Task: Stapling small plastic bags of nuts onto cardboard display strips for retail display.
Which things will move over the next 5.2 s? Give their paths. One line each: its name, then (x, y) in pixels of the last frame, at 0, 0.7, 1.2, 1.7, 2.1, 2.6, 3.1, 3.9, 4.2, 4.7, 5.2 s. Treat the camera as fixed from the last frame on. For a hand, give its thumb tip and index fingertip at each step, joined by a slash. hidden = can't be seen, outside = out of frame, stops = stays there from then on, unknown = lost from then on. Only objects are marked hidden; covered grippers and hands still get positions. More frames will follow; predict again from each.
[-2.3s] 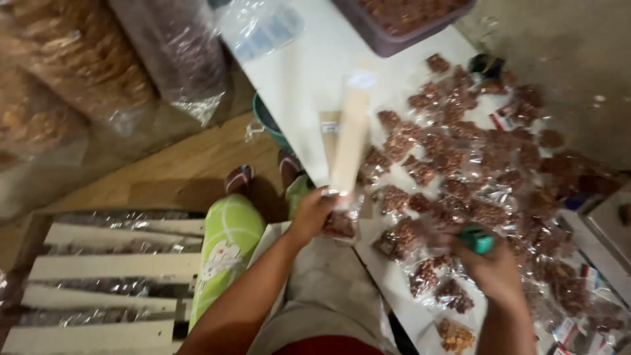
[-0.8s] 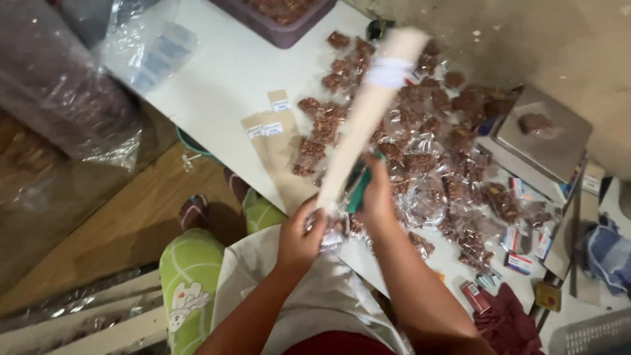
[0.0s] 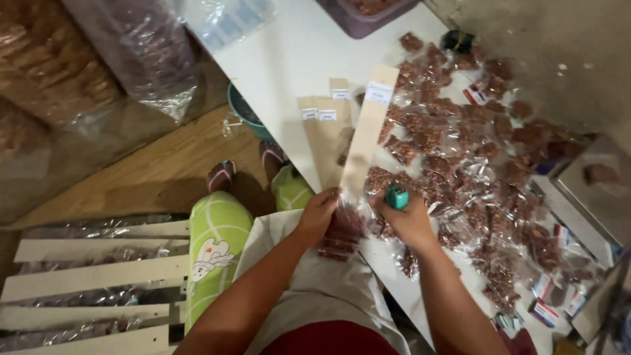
green stapler: (396, 196) (387, 182) (430, 198) (391, 205) (382, 192) (383, 191) (420, 242) (393, 194) (380, 196) (399, 242) (404, 221)
labelled cardboard strip: (361, 158) (389, 147) (344, 180) (344, 174) (354, 167) (391, 172) (342, 192) (361, 188) (376, 188) (334, 191) (353, 191)
small bag of nuts: hidden hidden (406, 194) (356, 223) (352, 217) (348, 222) (344, 226) hidden hidden hidden hidden
small bag of nuts: hidden hidden hidden hidden hidden hidden (412, 257) (353, 224) (347, 221) (339, 217) hidden
left hand: (342, 190)/(346, 189) (354, 198)/(354, 186) (339, 208)/(339, 202) (338, 203)/(340, 196) (340, 196)/(340, 188) (357, 216)/(361, 191) (339, 203)/(334, 203) (346, 206)/(346, 193) (355, 210)/(357, 195) (335, 193)/(330, 192) (349, 194)/(352, 192)
right hand: (374, 206)/(378, 200) (411, 138)/(388, 155) (400, 204)/(413, 200) (374, 224)/(371, 212) (354, 202)/(362, 197) (410, 161)/(388, 181) (410, 254)/(427, 241) (368, 189)/(375, 194) (400, 156)/(380, 173) (380, 261)/(405, 242) (383, 224)/(381, 224)

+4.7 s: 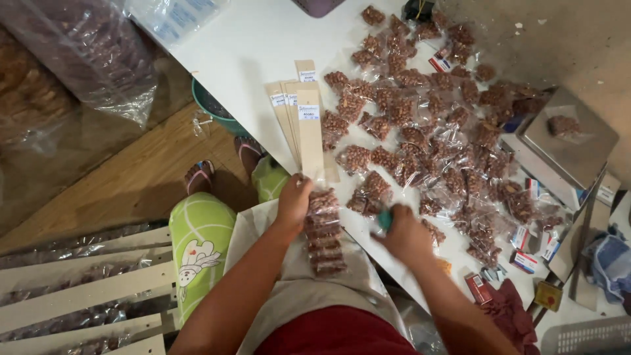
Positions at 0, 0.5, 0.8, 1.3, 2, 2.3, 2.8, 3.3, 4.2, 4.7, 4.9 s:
green stapler: (385, 219) (386, 197) (372, 181) (363, 165) (409, 197) (408, 186) (376, 158) (364, 160) (383, 162) (384, 144) (379, 145)
labelled cardboard strip: (314, 177) (333, 174) (337, 172) (351, 169) (318, 182) (330, 181) (341, 178) (342, 178) (336, 180) (339, 180) (344, 183)
small bag of nuts: hidden (346, 211) (338, 199) (332, 196) (324, 191) hidden hidden hidden hidden hidden hidden
small bag of nuts: hidden hidden hidden hidden (383, 190) (387, 191) (341, 191) hidden hidden hidden hidden
left hand: (315, 179)/(311, 179) (329, 178)/(332, 176) (328, 179)/(332, 173) (340, 185)/(340, 170) (319, 166)/(312, 169) (328, 172)/(321, 162) (331, 175)/(331, 163) (343, 184)/(345, 168) (325, 162)/(329, 154) (333, 167)/(331, 153) (340, 169)/(339, 153)
right hand: (369, 240)/(391, 218) (366, 202)/(364, 203) (347, 185)/(355, 190) (378, 124)/(365, 146) (392, 205)/(401, 203) (384, 202)/(388, 190) (344, 159)/(351, 160) (387, 125)/(364, 144) (366, 177)/(359, 166) (357, 148)/(366, 141) (403, 100)/(384, 121)

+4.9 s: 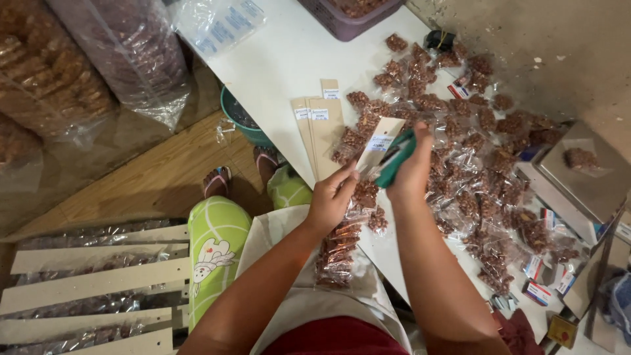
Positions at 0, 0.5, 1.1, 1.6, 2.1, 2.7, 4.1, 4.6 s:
green stapler: (394, 160) (411, 169) (366, 294) (355, 282) (337, 251) (350, 200) (359, 137) (372, 162)
labelled cardboard strip: (357, 195) (343, 189) (330, 196) (334, 195) (332, 193) (328, 196) (333, 199) (280, 235)
small bag of nuts: (365, 192) (349, 179) (333, 176) (335, 175) (335, 175) hidden hidden hidden
left hand: (354, 181)/(354, 166) (347, 158)/(341, 152) (323, 157)/(324, 160) (323, 157)/(322, 158) (330, 158)/(322, 159) (325, 155)/(312, 154) (334, 167)/(337, 149) (246, 215)/(254, 193)
right hand: (420, 120)/(400, 138) (401, 159)/(403, 155) (366, 298)/(344, 268) (359, 296)/(340, 269) (334, 266)/(328, 221) (345, 216)/(348, 193) (379, 108)/(362, 117) (227, 148)/(232, 160)

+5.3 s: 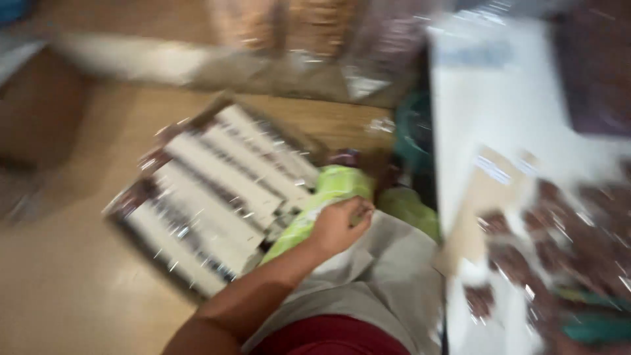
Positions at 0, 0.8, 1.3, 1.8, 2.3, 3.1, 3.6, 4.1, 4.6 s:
green stapler: (596, 327) (524, 241) (540, 275) (559, 272) (575, 257) (551, 255) (623, 289) (557, 258) (596, 253)
labelled cardboard strip: (475, 207) (460, 203) (525, 169) (577, 178) (610, 189) (627, 207) (469, 179) (582, 180) (626, 192)
small bag of nuts: hidden (507, 225) (491, 268) (496, 265) (513, 258) (506, 264) (433, 242) hidden hidden
small bag of nuts: hidden hidden hidden hidden hidden hidden (599, 268) (503, 257) (530, 254)
left hand: (369, 215)/(371, 209) (445, 217)/(447, 221) (464, 219)/(460, 219) (515, 239)/(513, 236) (513, 243)/(520, 233) (510, 248)/(514, 239) (437, 220)/(436, 220) (514, 241)/(515, 230) (526, 235)/(543, 217)
right hand: (537, 279)/(526, 227) (508, 244)/(521, 254) (505, 272)/(511, 264) (510, 249)/(523, 257) outside/(583, 237) (606, 226)/(575, 222) (585, 278)/(608, 280) (522, 243)/(530, 249) outside/(606, 235)

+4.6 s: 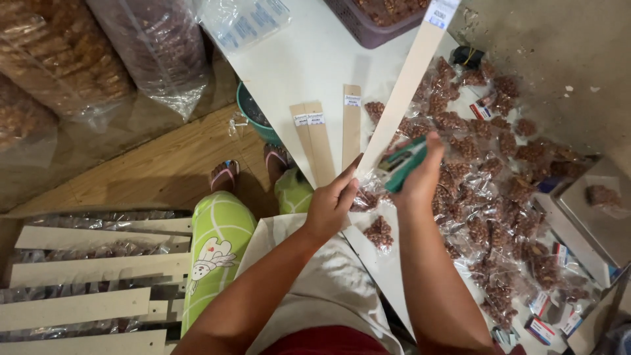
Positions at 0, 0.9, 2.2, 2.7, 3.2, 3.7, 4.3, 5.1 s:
green stapler: (404, 165) (376, 167) (401, 177) (378, 179) (407, 181) (378, 180) (374, 179) (382, 196)
labelled cardboard strip: (400, 99) (396, 96) (392, 115) (361, 147) (326, 165) (354, 142) (386, 151) (346, 173)
small bag of nuts: hidden hidden (355, 208) (348, 227) (331, 221) hidden hidden hidden
small bag of nuts: hidden hidden hidden hidden (378, 194) (351, 211) hidden hidden
left hand: (354, 183)/(359, 159) (350, 193)/(354, 169) (352, 188)/(352, 176) (347, 209)/(345, 192) (336, 207)/(329, 198) (341, 194)/(348, 191) (353, 205)/(357, 174) (339, 203)/(341, 191)
right hand: (441, 129)/(403, 145) (390, 125)/(377, 130) (411, 144)/(400, 156) (373, 158)/(371, 161) (390, 194)/(396, 184) (353, 191)/(363, 182) (400, 150)/(379, 162) (363, 211)/(367, 207)

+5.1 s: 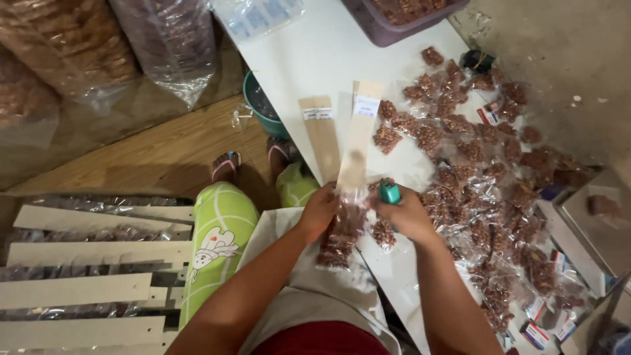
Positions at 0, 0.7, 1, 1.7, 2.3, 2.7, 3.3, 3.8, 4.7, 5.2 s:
green stapler: (388, 192) (385, 175) (388, 180) (397, 200) (395, 180) (383, 177) (410, 186) (384, 181) (383, 177) (425, 230)
labelled cardboard strip: (353, 168) (373, 160) (384, 164) (345, 182) (358, 174) (370, 179) (343, 193) (355, 193) (362, 196) (342, 203)
small bag of nuts: (352, 212) (356, 207) (350, 211) (340, 219) hidden hidden hidden hidden hidden hidden
small bag of nuts: hidden hidden hidden (371, 222) (353, 208) (349, 211) (344, 215) hidden hidden hidden
small bag of nuts: hidden hidden hidden (380, 185) (380, 185) (380, 185) (380, 185) (355, 205) (348, 203) (345, 202)
left hand: (344, 198)/(347, 186) (352, 193)/(355, 178) (363, 203)/(370, 179) (346, 198)/(343, 187) (346, 193)/(346, 184) (360, 200)/(366, 171) (350, 191)/(343, 183) (339, 183)/(346, 182) (359, 198)/(363, 173) (338, 188)/(337, 190)
right hand: (369, 206)/(373, 203) (404, 136)/(384, 153) (401, 148)/(389, 154) (378, 220)/(379, 209) (387, 158)/(385, 165) (413, 148)/(390, 168) (397, 198)/(404, 193) (364, 190)/(372, 179) (410, 148)/(389, 164) (404, 240)/(416, 240)

